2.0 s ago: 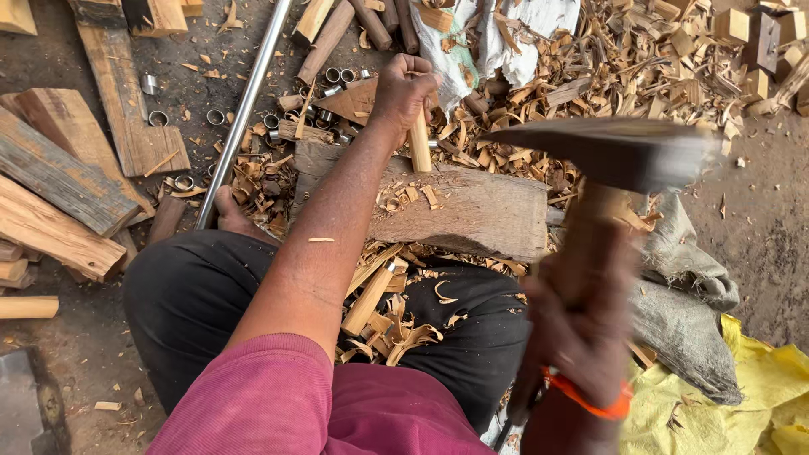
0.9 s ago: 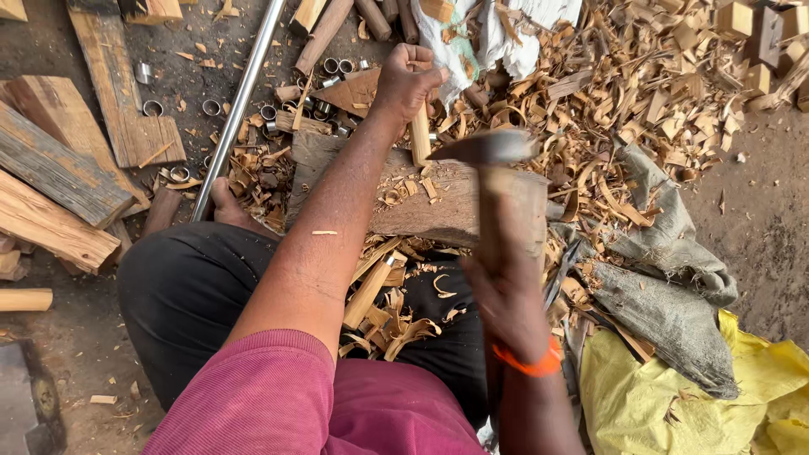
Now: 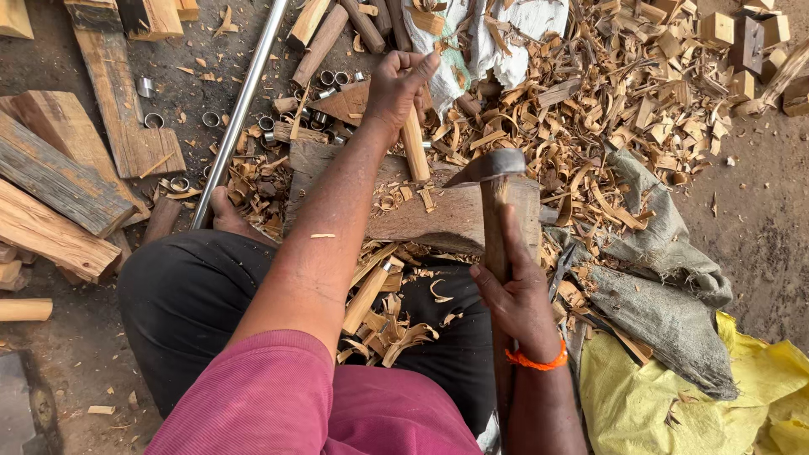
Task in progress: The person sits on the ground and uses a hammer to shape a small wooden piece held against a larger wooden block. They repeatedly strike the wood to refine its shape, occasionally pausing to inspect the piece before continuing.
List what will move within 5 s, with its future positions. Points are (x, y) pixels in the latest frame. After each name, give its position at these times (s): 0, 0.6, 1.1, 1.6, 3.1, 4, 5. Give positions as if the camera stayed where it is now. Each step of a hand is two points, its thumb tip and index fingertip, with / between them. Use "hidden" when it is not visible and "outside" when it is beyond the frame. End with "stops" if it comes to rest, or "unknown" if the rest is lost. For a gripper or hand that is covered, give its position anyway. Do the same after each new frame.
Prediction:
adze hammer with wooden handle: (497, 227) (522, 234) (527, 233) (524, 249) (530, 249) (537, 258) (535, 257)
small carved wooden handle piece: (412, 136) (413, 141) (413, 141) (408, 148) (378, 153) (193, 90) (218, 90)
left hand: (436, 58)/(422, 64) (439, 75)/(421, 76) (442, 81)/(424, 79) (416, 83)/(402, 81) (372, 173)/(367, 141) (204, 96)/(165, 64) (223, 113)/(218, 88)
right hand: (476, 269)/(512, 207) (486, 282)/(525, 217) (489, 276)/(541, 211) (496, 280)/(546, 224) (502, 259)/(552, 210) (506, 272)/(539, 230) (504, 273)/(535, 233)

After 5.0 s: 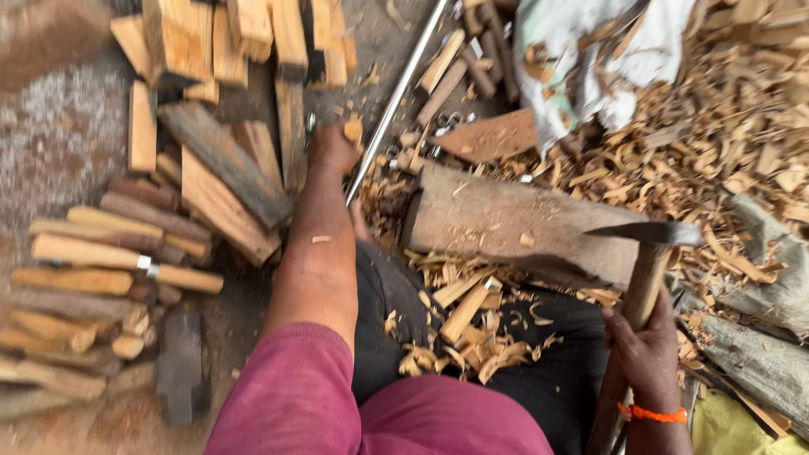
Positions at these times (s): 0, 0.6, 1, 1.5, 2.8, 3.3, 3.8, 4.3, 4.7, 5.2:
adze hammer with wooden handle: (642, 297) (637, 285) (631, 284) (633, 296) (633, 297) (633, 297) (634, 298) (632, 298) (632, 297) (624, 316)
small carved wooden handle piece: (353, 131) (360, 126) (391, 120) (459, 188) (446, 189) (446, 187) (443, 190) (442, 193) (441, 192) (462, 182)
left hand: (353, 149)/(352, 130) (359, 150)/(353, 131) (412, 138)/(403, 126) (464, 206)/(459, 183) (451, 213)/(449, 188) (451, 211)/(449, 188) (447, 215)/(452, 186) (446, 217)/(454, 186) (446, 216)/(444, 192) (459, 211)/(458, 177)
right hand: (606, 310)/(642, 273) (600, 300)/(644, 270) (591, 290)/(637, 257) (593, 293)/(631, 259) (588, 296)/(623, 263) (588, 298)/(624, 263) (589, 298)/(626, 263) (588, 299)/(626, 263) (587, 299)/(625, 264) (630, 314)/(605, 263)

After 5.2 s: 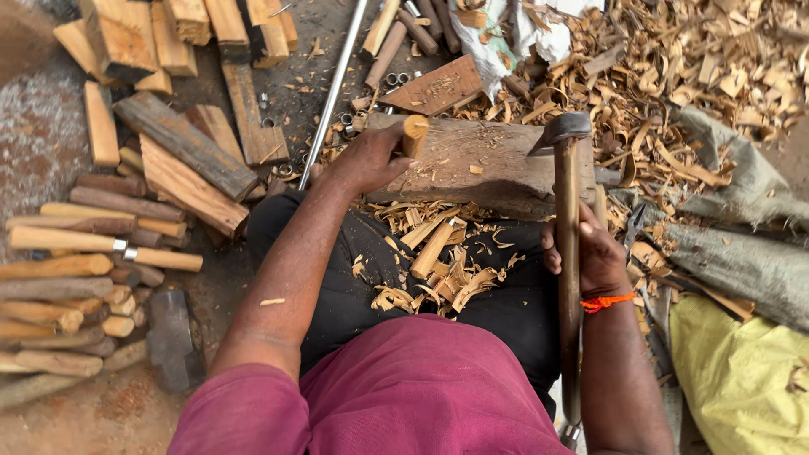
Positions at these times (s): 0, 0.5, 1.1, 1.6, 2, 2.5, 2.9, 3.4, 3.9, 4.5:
adze hammer with wooden handle: (568, 221) (554, 210) (550, 226) (549, 210) stops
small carved wooden handle piece: (413, 135) (451, 136) (471, 160) (445, 165) (456, 187) (430, 242) (391, 90) (324, 74) (338, 79) (413, 118)
small metal ferrule ring: hidden hidden hidden hidden (480, 223) (486, 212) (491, 204) (498, 193) (483, 182) (464, 168)
left hand: (415, 163)/(410, 132) (426, 149)/(426, 132) (435, 178)/(428, 171) (433, 180)/(422, 161) (494, 237)/(477, 203) (437, 224)/(425, 210) (394, 113)/(389, 80) (315, 66)/(341, 74) (345, 70)/(358, 64) (406, 92)/(433, 82)
right hand: (581, 225)/(556, 187) (550, 236)/(566, 180) (535, 226)/(550, 219) (458, 166)/(451, 139) (491, 189)/(465, 179) (453, 243)/(436, 237) (482, 253)/(477, 231) (489, 195)/(491, 175) (424, 184)/(421, 152) (463, 180)/(467, 151)

